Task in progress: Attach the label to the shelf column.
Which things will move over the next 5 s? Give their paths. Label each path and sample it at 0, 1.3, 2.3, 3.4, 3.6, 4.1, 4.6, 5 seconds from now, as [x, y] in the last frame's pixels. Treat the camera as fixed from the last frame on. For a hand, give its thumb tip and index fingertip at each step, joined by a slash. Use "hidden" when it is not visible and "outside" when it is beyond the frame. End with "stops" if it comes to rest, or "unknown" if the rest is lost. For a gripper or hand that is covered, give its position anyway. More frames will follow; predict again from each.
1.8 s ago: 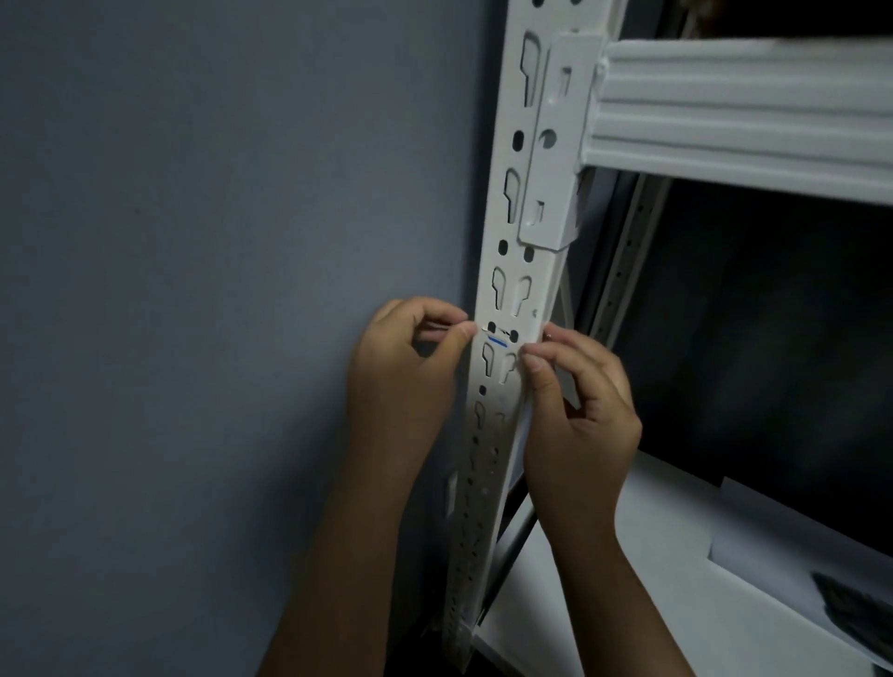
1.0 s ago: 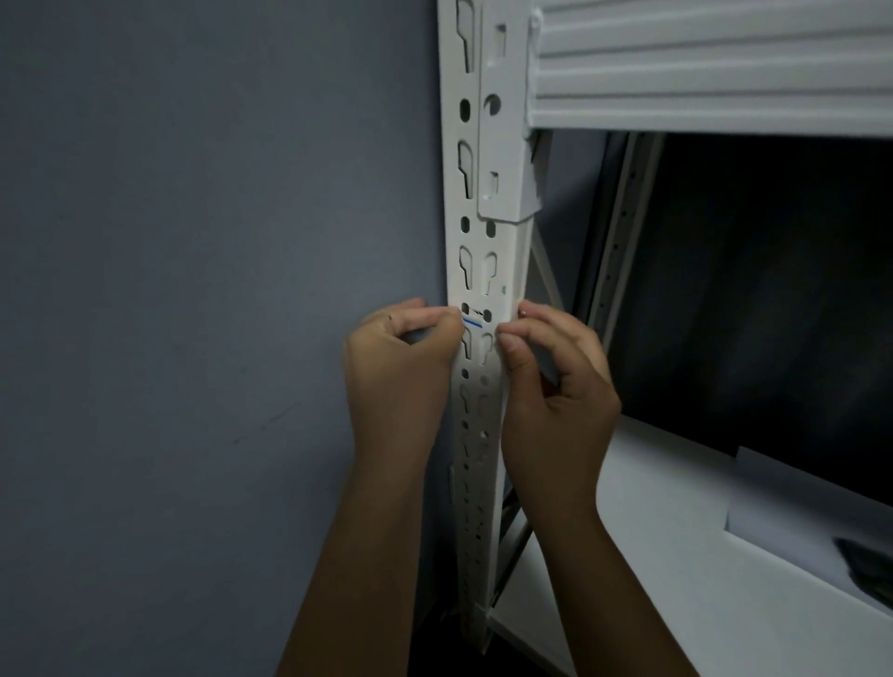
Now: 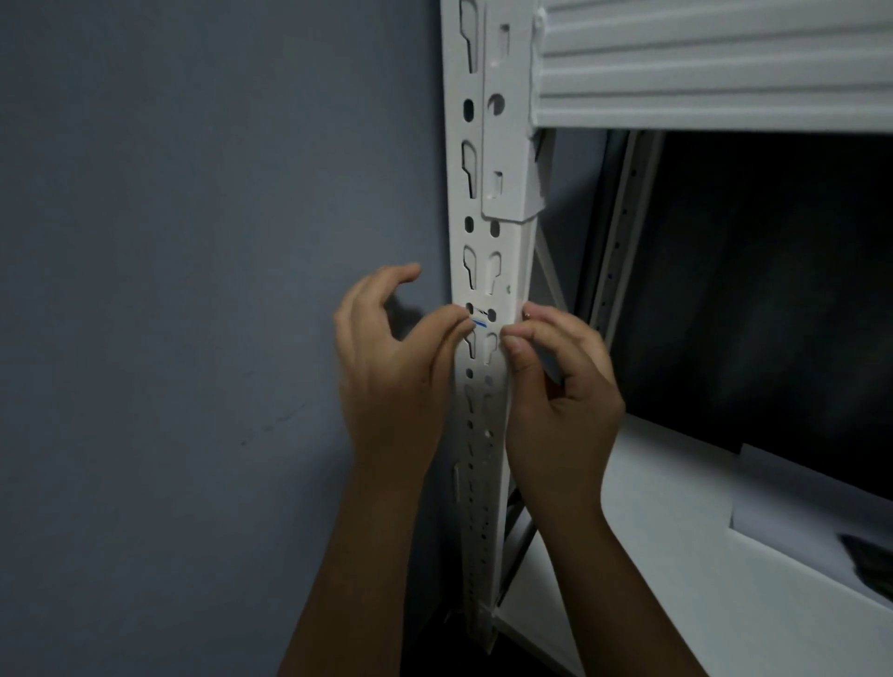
torn white and blue label: [480, 320] [479, 319] [478, 321] [480, 321] [481, 326] [471, 358] [473, 362] [475, 377]
left hand: [461, 315]/[455, 312] [454, 318]/[457, 318] [457, 326]/[462, 331] [464, 328]/[463, 326] [472, 334]/[470, 333] [462, 348]/[467, 349] [472, 363]/[472, 372] [468, 375]/[481, 364]
right hand: [515, 343]/[511, 329] [518, 343]/[510, 332] [520, 345]/[513, 329] [519, 348]/[509, 336] [518, 351]/[506, 339] [508, 351]/[502, 336] [484, 365]/[476, 342] [481, 381]/[473, 360]

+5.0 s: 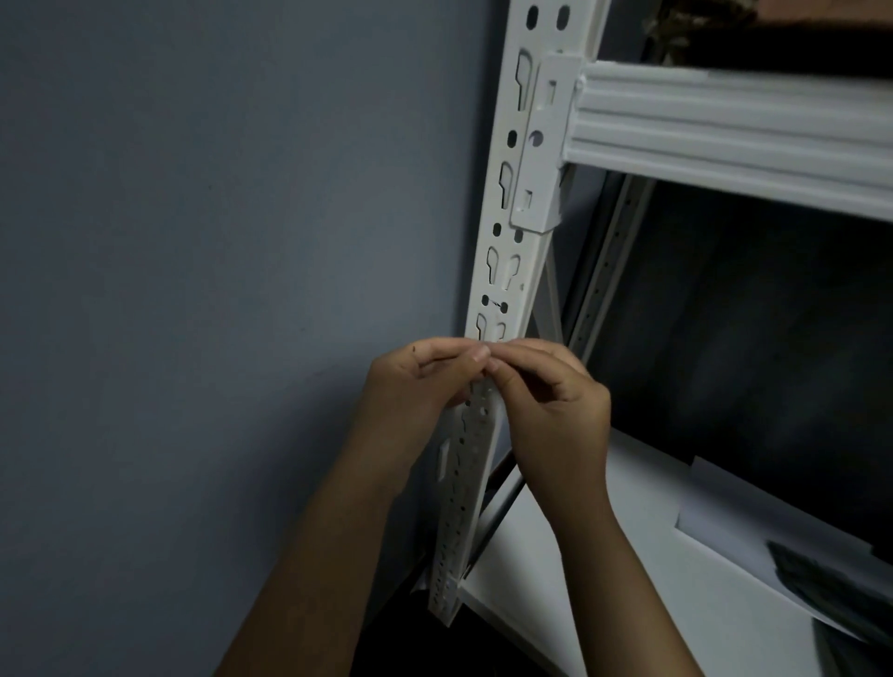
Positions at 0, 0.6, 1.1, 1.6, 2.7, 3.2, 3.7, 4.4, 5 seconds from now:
torn white and blue label: [487, 355] [470, 386] [495, 341] [537, 315] stops
left hand: [482, 352]/[492, 345] [470, 379]/[478, 391] [476, 341]/[487, 338] [483, 312]/[481, 304] [480, 317]/[483, 313] [485, 318]/[487, 314] stops
right hand: [491, 359]/[489, 340] [487, 385]/[474, 375] [499, 347]/[501, 324] [537, 321]/[542, 306] stops

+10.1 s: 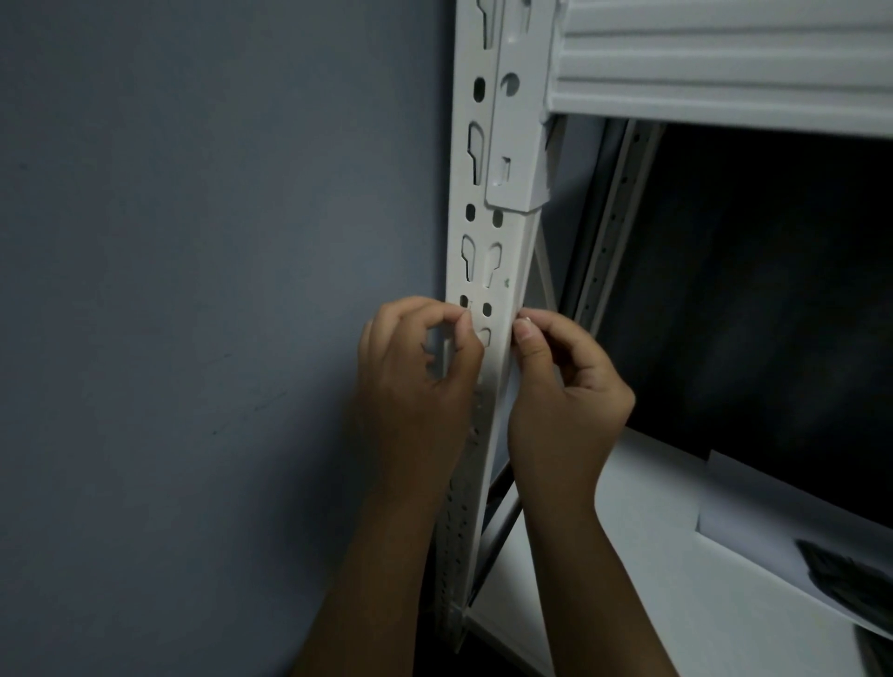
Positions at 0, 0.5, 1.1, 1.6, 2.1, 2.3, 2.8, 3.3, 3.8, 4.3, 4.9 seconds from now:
torn white and blue label: [525, 318] [523, 319] [469, 328] [514, 348] [511, 333] [511, 333] [509, 343] [520, 346] [527, 344] [515, 346] [518, 344]
left hand: [464, 314]/[463, 315] [445, 294]/[450, 299] [457, 328]/[465, 333] [423, 315]/[452, 363] [483, 298]/[461, 291] [449, 293]/[459, 287] [493, 286]/[468, 289] [490, 311]/[488, 312] [481, 305]/[493, 303] [487, 310]/[490, 312] [473, 308]/[477, 305]
right hand: [524, 325]/[525, 305] [524, 325]/[526, 303] [475, 336]/[472, 300] [527, 350]/[516, 336] [523, 337]/[515, 324] [523, 339]/[513, 324] [521, 347]/[510, 332] [531, 352]/[518, 334] [537, 347]/[529, 334] [526, 350]/[519, 334] [527, 347]/[520, 332]

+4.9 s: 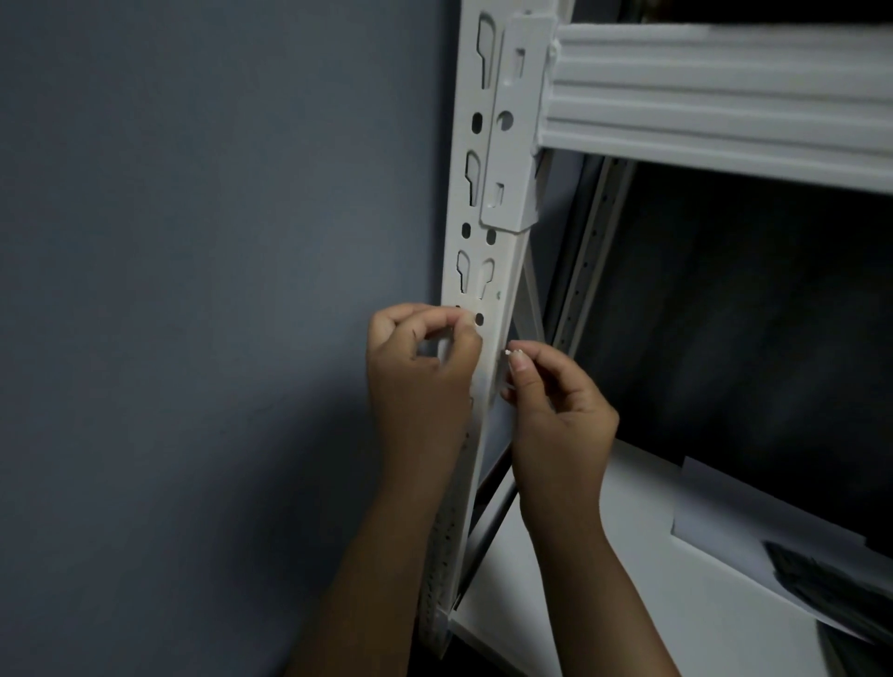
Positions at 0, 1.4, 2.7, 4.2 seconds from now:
torn white and blue label: [508, 352] [500, 353] [489, 338] [493, 400]
left hand: [467, 318]/[471, 315] [466, 321]/[477, 311] [466, 326]/[474, 317] [477, 395]/[497, 398]
right hand: [516, 355]/[510, 341] [509, 360]/[501, 342] [496, 343]/[499, 319] [498, 408]/[495, 380]

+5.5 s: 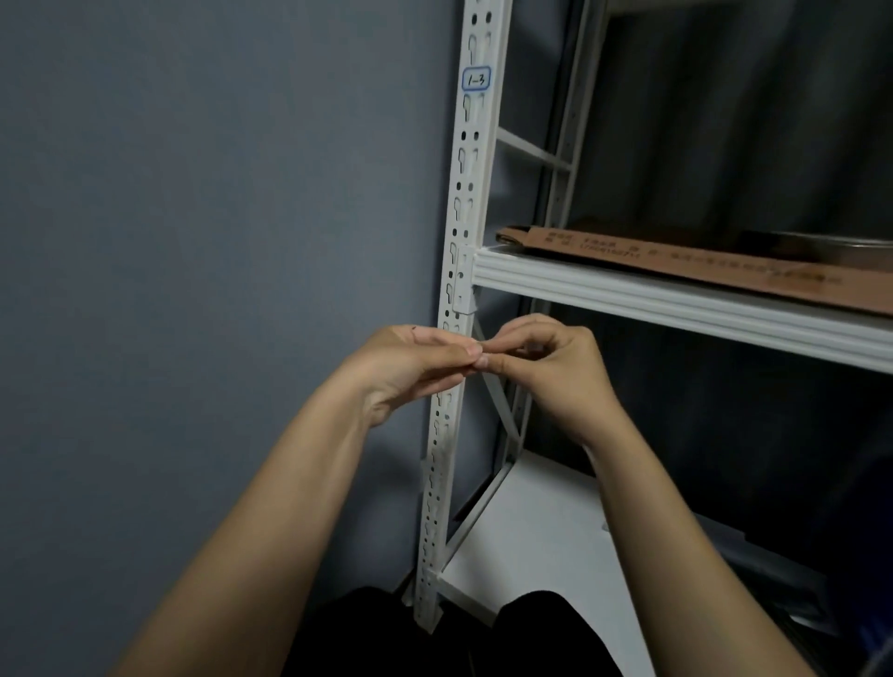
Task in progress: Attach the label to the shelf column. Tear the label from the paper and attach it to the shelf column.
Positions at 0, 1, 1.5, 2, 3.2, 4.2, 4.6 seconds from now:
torn white and blue label: [479, 355] [514, 311] [624, 264] hidden hidden hidden hidden
blue-bordered label sheet: hidden [695, 248] [695, 248] [695, 248] [695, 248] [639, 241] [633, 266]
left hand: [482, 353]/[480, 347] [504, 308]/[505, 288] [612, 249]/[619, 232] [728, 187]/[763, 176] [761, 168]/[745, 199] [617, 212]/[625, 211] [576, 228]/[586, 288]
right hand: [473, 363]/[481, 347] [528, 319]/[514, 308] [632, 265]/[631, 257] [777, 171]/[799, 167] [850, 210]/[833, 213] [647, 245]/[653, 249] [641, 306]/[631, 290]

